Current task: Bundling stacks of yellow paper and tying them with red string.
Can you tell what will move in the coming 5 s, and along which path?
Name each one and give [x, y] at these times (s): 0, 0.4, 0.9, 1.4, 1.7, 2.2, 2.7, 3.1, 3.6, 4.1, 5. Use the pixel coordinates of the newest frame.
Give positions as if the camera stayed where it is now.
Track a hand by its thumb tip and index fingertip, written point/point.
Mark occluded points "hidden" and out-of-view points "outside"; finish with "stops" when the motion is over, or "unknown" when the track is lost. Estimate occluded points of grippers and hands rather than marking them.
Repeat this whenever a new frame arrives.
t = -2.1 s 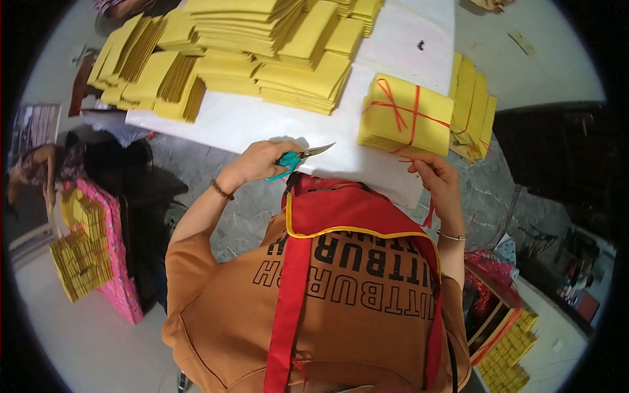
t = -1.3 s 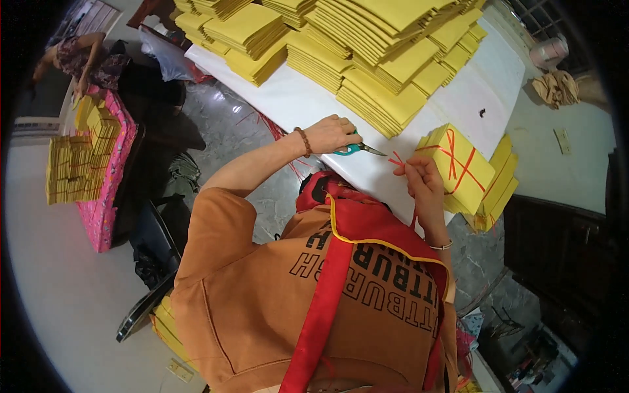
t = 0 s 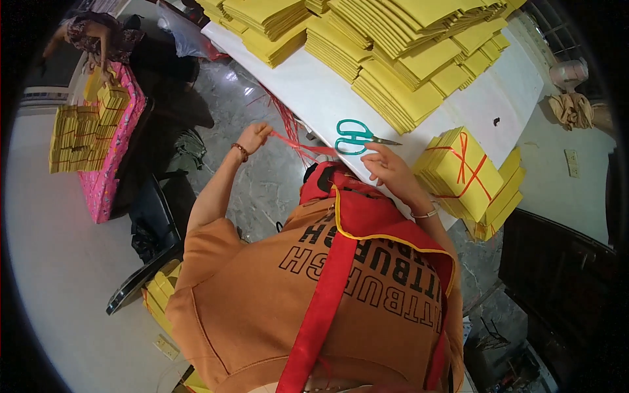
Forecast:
length of red string: [303, 148] [307, 150] [331, 115] [307, 154] hidden hidden hidden hidden hidden hidden hidden
yellow paper bundle tied with red string: [459, 173] [459, 173] [459, 173] [459, 173] [461, 173] [476, 175] [455, 186] [462, 183] [462, 180] [445, 191] [450, 191]
left hand: [272, 129]/[270, 137] [289, 139]/[285, 142] [312, 87]/[304, 97] [293, 145]/[290, 144] [351, 135]/[354, 128] [447, 113]/[459, 120] [457, 137]/[453, 121] [469, 156]/[477, 124] [482, 151]/[485, 143] [457, 160]/[460, 162] [459, 164]/[464, 163]
right hand: [368, 162]/[365, 149] [450, 184]/[449, 165] [513, 203]/[514, 193] [509, 201]/[510, 195] [502, 198]/[493, 182] [508, 224]/[512, 193] [479, 200]/[491, 192] [467, 193]/[493, 188] [480, 189]/[499, 190] [466, 190]/[478, 175] [464, 192]/[478, 176]

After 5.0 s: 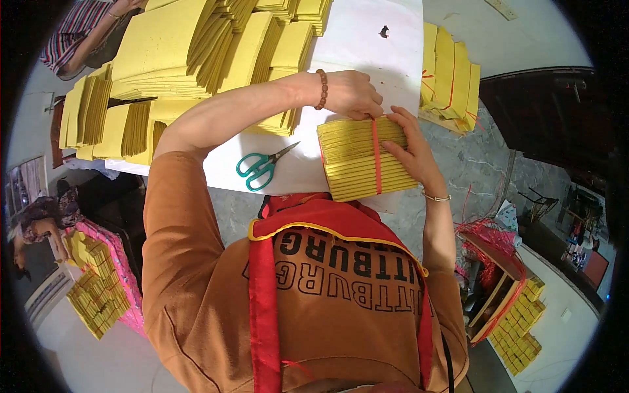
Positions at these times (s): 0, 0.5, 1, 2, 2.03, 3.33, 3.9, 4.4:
yellow paper bundle tied with red string: [369, 156] [364, 156] [363, 157] [363, 144] [363, 144] [372, 121] [375, 126] [370, 154]
left hand: [363, 118]/[367, 113] [359, 116]/[369, 105] [392, 123]/[376, 113] [323, 107]/[324, 90] [323, 106]/[323, 89] [353, 98]/[345, 86] [357, 52]/[375, 72] [354, 108]/[362, 104]
right hand: [386, 143]/[391, 115] [389, 141]/[395, 112] [398, 141]/[399, 122] [409, 149]/[404, 131] [405, 149]/[404, 130] [418, 129]/[415, 105] [402, 129]/[418, 94] [391, 131]/[383, 106]

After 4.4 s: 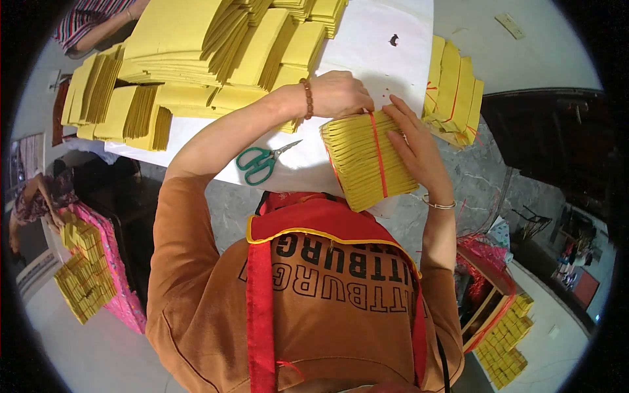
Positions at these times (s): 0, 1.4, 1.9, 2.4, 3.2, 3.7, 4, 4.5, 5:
yellow paper bundle tied with red string: [371, 157] [369, 131] [375, 128] [396, 78] [394, 71] [393, 71] [393, 71] [400, 75] [391, 75]
left hand: [359, 110]/[367, 107] [320, 113]/[327, 93] [335, 100]/[341, 93] [371, 68]/[368, 52] [395, 111]/[392, 108] [380, 106]/[378, 108] [373, 102]/[370, 99] [381, 103]/[379, 88] [375, 117]/[338, 84]
right hand: [394, 135]/[388, 110] [394, 154]/[389, 134] [409, 140]/[397, 122] [431, 85]/[421, 74] [400, 106]/[408, 83] stops

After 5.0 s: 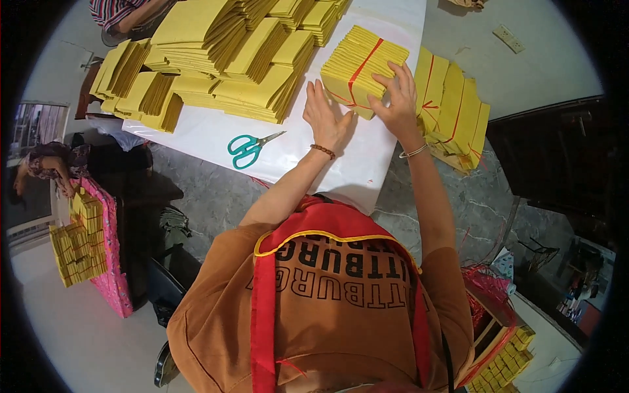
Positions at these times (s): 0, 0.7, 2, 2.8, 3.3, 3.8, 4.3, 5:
yellow paper bundle tied with red string: [364, 70] [364, 68] [364, 71] [354, 119] [357, 118] [389, 35] [392, 25] [376, 21]
left hand: [353, 112]/[317, 79] [358, 108]/[322, 81] [316, 79]/[309, 72] [299, 112]/[321, 102] [321, 105]/[344, 115] [356, 16]/[379, 31] [362, 20]/[368, 27] [166, 66]/[169, 62]

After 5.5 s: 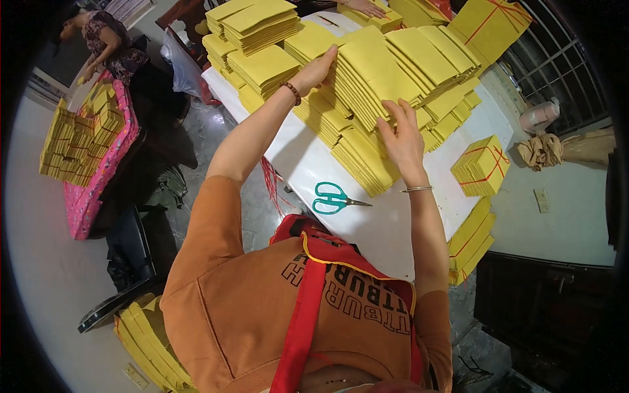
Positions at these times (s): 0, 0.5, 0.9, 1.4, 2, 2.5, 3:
loose stack of folded yellow paper: [374, 75] [371, 75] [373, 75] [371, 74] [383, 82] [468, 207] [424, 246]
left hand: [335, 47]/[336, 67] [330, 70]/[329, 77] [338, 87]/[346, 94] [348, 87]/[355, 92] [364, 106]/[369, 94] [436, 185]/[454, 177] [397, 247]/[424, 207]
right hand: [382, 122]/[387, 106] [383, 121]/[387, 103] [387, 120]/[391, 101] [396, 112]/[398, 93] [405, 123]/[405, 122] [464, 243]/[466, 224] [413, 265]/[425, 255]

